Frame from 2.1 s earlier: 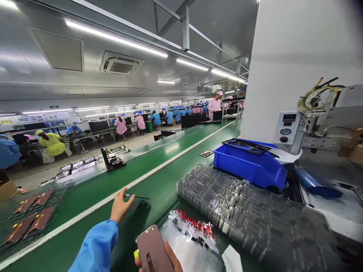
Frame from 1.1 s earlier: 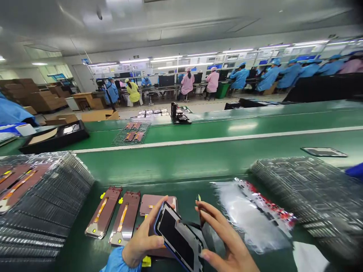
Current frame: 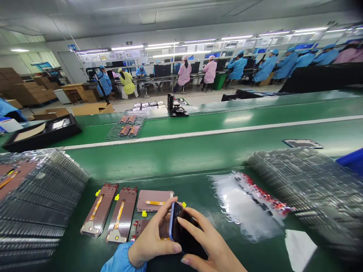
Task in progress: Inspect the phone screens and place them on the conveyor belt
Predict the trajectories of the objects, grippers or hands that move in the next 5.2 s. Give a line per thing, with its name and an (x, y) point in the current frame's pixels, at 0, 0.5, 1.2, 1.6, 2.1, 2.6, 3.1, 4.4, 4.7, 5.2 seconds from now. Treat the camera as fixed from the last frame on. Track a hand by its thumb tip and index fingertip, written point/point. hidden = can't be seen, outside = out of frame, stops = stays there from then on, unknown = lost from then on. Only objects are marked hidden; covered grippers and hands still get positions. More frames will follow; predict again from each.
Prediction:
phone screen with copper back: (189, 233) (194, 235) (202, 232) (209, 231) (207, 236) (205, 232) (175, 226) (185, 198) (186, 196) (163, 216)
blue-edged phone frame: (173, 228) (177, 228) (187, 225) (192, 226) (189, 231) (189, 225) (175, 226) (185, 198) (186, 196) (163, 216)
left hand: (178, 254)/(177, 200) (181, 252)/(178, 199) (180, 261)/(177, 203) (180, 262)/(177, 204) (180, 262)/(175, 207) (172, 248)/(171, 200) (152, 192)/(160, 191) (174, 221)/(168, 235) (173, 221)/(168, 236) (159, 206)/(165, 198)
right hand: (184, 258)/(179, 220) (184, 258)/(179, 219) (183, 265)/(178, 224) (187, 267)/(179, 226) (181, 239)/(179, 214) (178, 256)/(173, 220) (192, 233)/(176, 231) (199, 219)/(187, 209) (200, 216)/(185, 209) (188, 230)/(177, 227)

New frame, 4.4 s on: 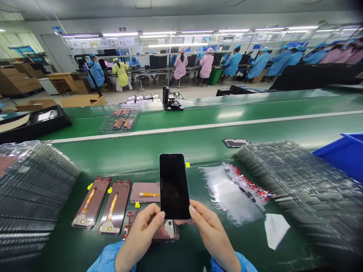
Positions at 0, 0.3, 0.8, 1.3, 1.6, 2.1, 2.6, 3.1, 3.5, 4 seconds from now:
phone screen with copper back: (174, 187) (175, 185) (151, 205) (149, 207) (142, 188) (127, 160) (105, 161) stops
blue-edged phone frame: (174, 187) (175, 185) (151, 205) (149, 207) (142, 188) (127, 160) (105, 161) stops
phone screen with copper back: (156, 227) (156, 227) (156, 227) (156, 227) (156, 227) (145, 232) (156, 197) (169, 228) (163, 225) (172, 235)
left hand: (165, 211)/(159, 224) (164, 211)/(159, 225) (151, 197)/(157, 190) (147, 196)/(154, 190) (138, 172)/(140, 165) (120, 150)/(117, 148) (152, 204)/(150, 194) (169, 210)/(172, 208) (168, 204)/(171, 201) (178, 223)/(179, 224)
right hand: (189, 208)/(178, 199) (190, 205)/(177, 200) (179, 218)/(168, 216) (177, 216)/(167, 214) (173, 195)/(165, 195) (152, 249)/(151, 227) (176, 217)/(166, 203) (180, 192)/(174, 190) (176, 210)/(169, 209) (174, 199)/(171, 202)

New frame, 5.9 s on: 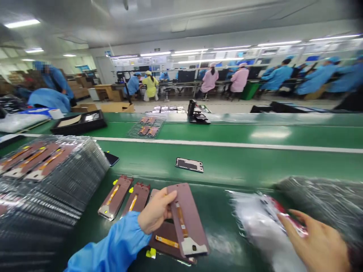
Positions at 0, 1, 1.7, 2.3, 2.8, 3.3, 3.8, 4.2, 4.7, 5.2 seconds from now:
phone screen with copper back: (187, 219) (235, 210) (230, 224) (205, 225) (203, 230) (203, 231) (202, 229) (205, 230) (210, 230) (196, 220)
blue-edged phone frame: (189, 165) (173, 158) (192, 233) (185, 224) (183, 226) (183, 226) (183, 226) (185, 226) (188, 224) (192, 223)
left hand: (181, 192)/(182, 193) (170, 155)/(167, 149) (174, 234)/(176, 194) (188, 254)/(188, 202) (191, 259)/(189, 202) (192, 259)/(190, 203) (192, 260)/(189, 204) (190, 265)/(188, 205) (190, 265)/(189, 205) (172, 195)/(178, 192)
right hand: (277, 216)/(277, 214) (231, 199)/(211, 191) (220, 254)/(215, 214) (195, 263)/(194, 221) (190, 263)/(190, 223) (192, 259)/(189, 224) (191, 261)/(188, 225) (192, 261)/(188, 226) outside/(187, 226) (208, 234)/(197, 210)

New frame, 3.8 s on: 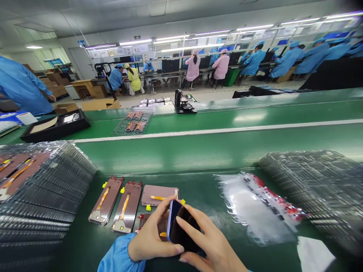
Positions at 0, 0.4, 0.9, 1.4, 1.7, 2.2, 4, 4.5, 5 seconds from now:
phone screen with copper back: (185, 229) (188, 229) (192, 230) (181, 218) (173, 210) (189, 192) (146, 161) (130, 163) (130, 163)
blue-edged phone frame: (170, 224) (172, 225) (173, 224) (179, 218) (173, 210) (189, 192) (146, 161) (130, 163) (130, 163)
phone screen with copper back: (144, 222) (144, 222) (144, 222) (144, 222) (144, 222) (144, 222) (161, 234) (167, 206) (182, 235)
left hand: (183, 254)/(177, 198) (182, 259)/(176, 200) (180, 261)/(177, 200) (160, 193)/(167, 188) (156, 183)/(165, 181) (185, 224)/(175, 234) (138, 150)/(136, 148) (174, 213)/(175, 199) (184, 217)/(187, 209)
right hand: (183, 254)/(178, 219) (183, 255)/(177, 221) (181, 267)/(176, 222) (197, 225)/(187, 202) (192, 231)/(178, 228) (203, 217)/(191, 204) (163, 252)/(164, 231) (183, 225)/(176, 207) (193, 203)/(187, 199)

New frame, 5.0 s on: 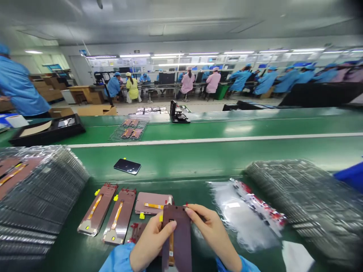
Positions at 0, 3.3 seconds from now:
phone screen with copper back: (176, 240) (164, 208)
left hand: (177, 222)/(181, 215) (155, 191)/(154, 185)
right hand: (186, 209)/(181, 206) (243, 179)/(245, 179)

